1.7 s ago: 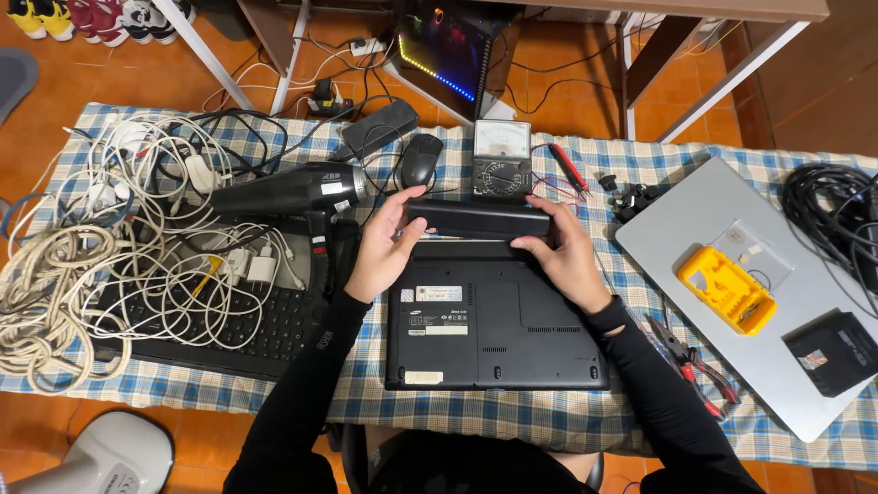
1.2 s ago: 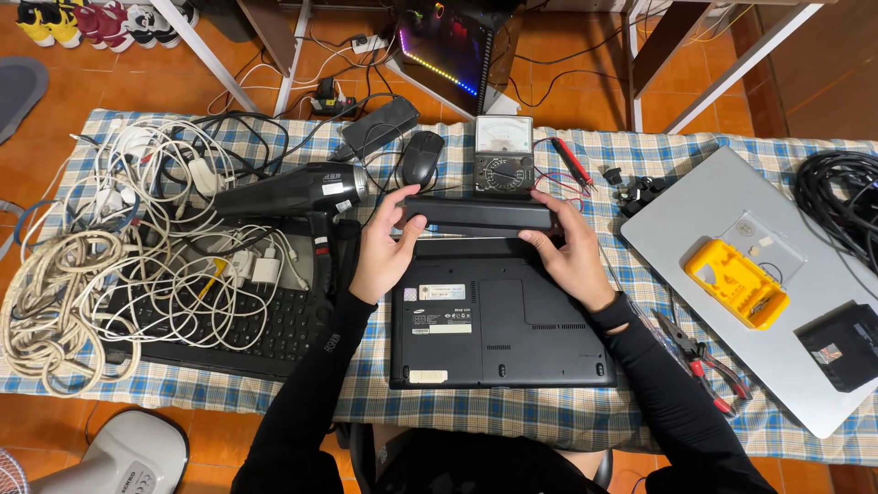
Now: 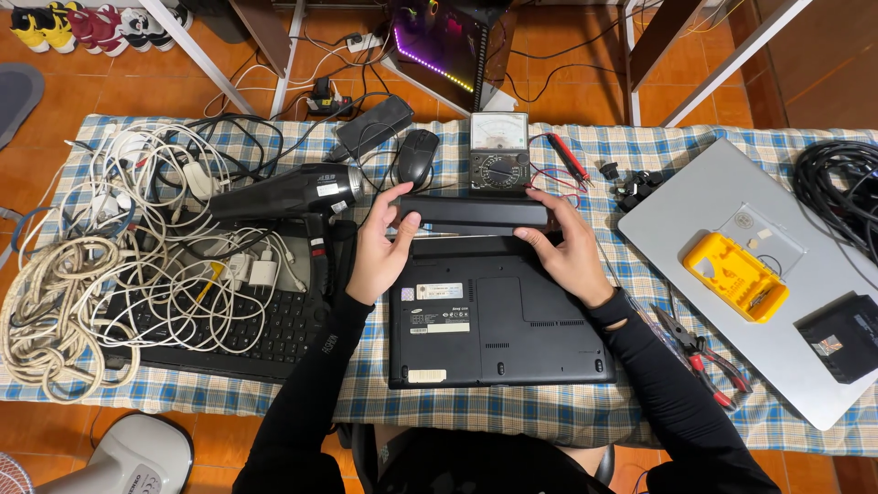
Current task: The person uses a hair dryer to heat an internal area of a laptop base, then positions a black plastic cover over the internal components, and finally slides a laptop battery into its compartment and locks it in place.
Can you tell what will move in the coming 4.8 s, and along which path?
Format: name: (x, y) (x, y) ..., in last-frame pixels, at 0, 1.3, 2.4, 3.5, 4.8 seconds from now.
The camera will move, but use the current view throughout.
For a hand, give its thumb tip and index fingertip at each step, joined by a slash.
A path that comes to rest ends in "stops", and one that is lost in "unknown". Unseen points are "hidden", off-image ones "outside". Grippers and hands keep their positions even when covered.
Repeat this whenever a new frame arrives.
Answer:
black laptop battery: (473, 213) (473, 213) (472, 214) (471, 228) (474, 238)
left hand: (419, 216)/(412, 185) (418, 217)/(414, 187) (412, 216)/(414, 192) (420, 224)/(417, 213) (423, 228)/(421, 226)
right hand: (516, 233)/(529, 191) (515, 235)/(529, 192) (521, 230)/(528, 193) (523, 226)/(529, 207) (533, 221)/(539, 223)

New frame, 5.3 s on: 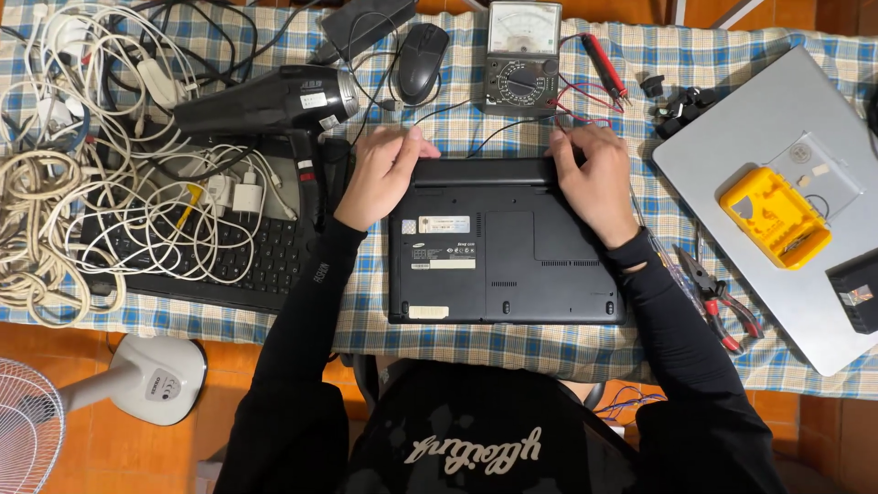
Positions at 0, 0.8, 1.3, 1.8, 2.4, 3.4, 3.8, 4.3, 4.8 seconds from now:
left hand: (418, 127)/(431, 153) (426, 143)/(440, 154) (439, 144)/(446, 157) (456, 190)/(447, 161) (432, 182)/(445, 146) (449, 188)/(445, 160) stops

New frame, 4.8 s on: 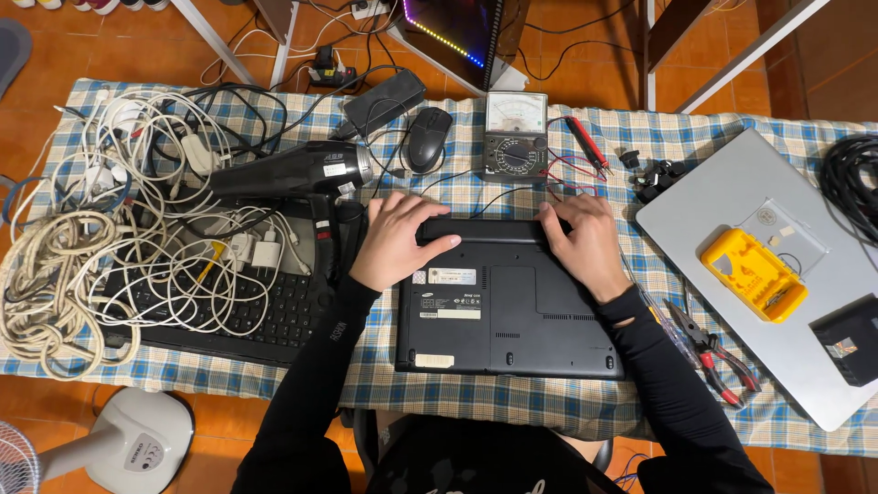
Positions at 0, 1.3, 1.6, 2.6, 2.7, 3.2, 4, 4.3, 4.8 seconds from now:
black laptop battery: (490, 231) (487, 228) (486, 230) (487, 230) (487, 230) (490, 233) (511, 249) stops
left hand: (456, 243)/(444, 216) (441, 223)/(439, 218) (444, 225)/(438, 221) (443, 218)/(452, 218) (443, 218)/(451, 219) (434, 212)/(448, 202) (473, 304)/(464, 259) (433, 299)/(406, 252) (370, 306)/(371, 258)
right hand: (541, 209)/(546, 219) (541, 210)/(545, 218) (540, 209)/(545, 218) (540, 209)/(547, 217) (541, 210)/(548, 217) (549, 208)/(547, 216) (541, 309)/(547, 262) (593, 305)/(602, 261) (647, 325)/(640, 274)

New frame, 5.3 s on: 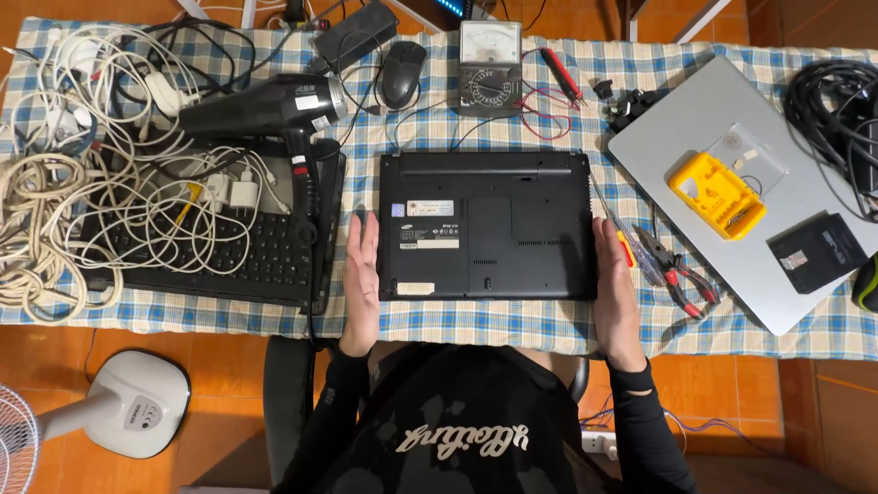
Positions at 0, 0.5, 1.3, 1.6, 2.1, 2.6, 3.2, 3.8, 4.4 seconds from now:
left hand: (353, 258)/(360, 218) (482, 189)/(478, 155) (377, 101)/(408, 134) (374, 105)/(401, 124) (417, 207)/(398, 165) (369, 249)/(352, 211) (357, 255)/(348, 215) (354, 244)/(352, 212) (355, 231)/(341, 193)
right hand: (619, 260)/(606, 221) (530, 189)/(525, 155) (590, 125)/(562, 137) (589, 133)/(564, 144) (560, 192)/(566, 159) (605, 250)/(596, 218) (615, 258)/(600, 228) (617, 249)/(597, 225) (617, 248)/(599, 225)

